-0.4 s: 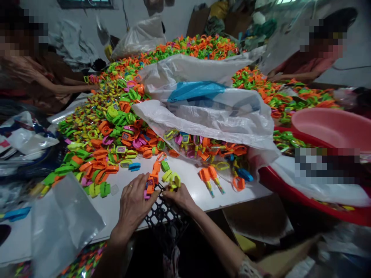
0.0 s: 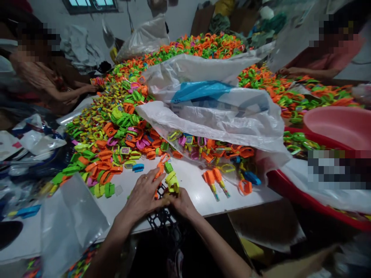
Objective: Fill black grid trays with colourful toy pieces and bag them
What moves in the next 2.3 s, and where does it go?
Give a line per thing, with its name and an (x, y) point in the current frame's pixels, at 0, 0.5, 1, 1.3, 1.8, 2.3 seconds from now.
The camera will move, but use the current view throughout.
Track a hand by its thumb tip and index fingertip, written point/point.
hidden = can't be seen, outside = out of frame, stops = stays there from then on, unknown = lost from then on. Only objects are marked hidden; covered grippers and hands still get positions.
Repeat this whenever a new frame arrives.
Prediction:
black grid tray: (163, 218) (157, 213) (170, 213) (168, 215) (159, 213) (168, 212)
orange toy watch with candy tube: (209, 179) (209, 179) (209, 177) (179, 188) (159, 184) (160, 180)
yellow toy watch with candy tube: (172, 183) (157, 186) (161, 186) (158, 190) (155, 189) (157, 185)
left hand: (167, 195)/(164, 172) (166, 193)/(162, 174) (166, 188)/(165, 176) (166, 190)/(163, 188) (165, 190)/(167, 175) (164, 186)/(164, 176)
right hand: (162, 195)/(163, 195) (157, 193)/(157, 191) (211, 189)/(213, 186) (175, 192)/(174, 191) (163, 192)/(160, 191) (232, 171)/(229, 169)

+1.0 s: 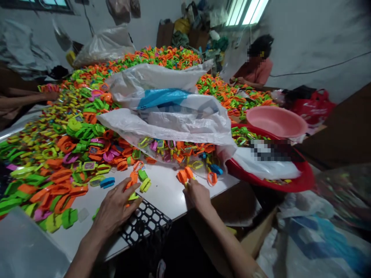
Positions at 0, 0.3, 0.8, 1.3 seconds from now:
black grid tray: (144, 225) (142, 227) (133, 228) (143, 223)
orange toy watch with candy tube: (183, 178) (153, 195) (133, 196) (133, 191)
yellow toy watch with candy tube: (133, 197) (130, 202) (127, 202) (129, 197)
left hand: (138, 198)/(138, 185) (139, 201)/(136, 199) (138, 201)/(139, 184) (137, 197)/(138, 186)
right hand: (185, 189)/(186, 185) (149, 201)/(147, 200) (138, 203)/(135, 203) (200, 168)/(198, 167)

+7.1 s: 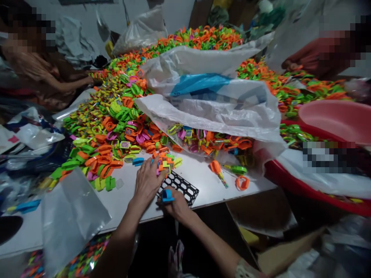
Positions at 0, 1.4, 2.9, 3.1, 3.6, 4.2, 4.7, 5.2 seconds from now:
black grid tray: (179, 190) (182, 182) (175, 199) (171, 202) (165, 202) (174, 201) (176, 202) (169, 205)
orange toy watch with candy tube: (216, 169) (166, 178) hidden hidden hidden hidden hidden hidden
orange toy watch with candy tube: hidden hidden (189, 182) (174, 185) (162, 179) (167, 170) hidden hidden
pink toy watch with candy tube: hidden hidden (200, 148) (200, 148) (200, 148) (204, 152) (191, 176) (180, 182)
left hand: (165, 169)/(158, 156) (173, 179)/(171, 168) (166, 175)/(169, 171) (166, 177)/(168, 170) (171, 183)/(170, 173) (167, 185)/(167, 177) (170, 177)/(172, 174) (177, 189)/(172, 173)
right hand: (166, 200)/(163, 200) (167, 191)/(163, 190) (175, 186)/(175, 187) (169, 191)/(167, 189) (166, 190)/(162, 186) (188, 164)/(184, 167) (190, 180)/(194, 182) (175, 191)/(171, 187)

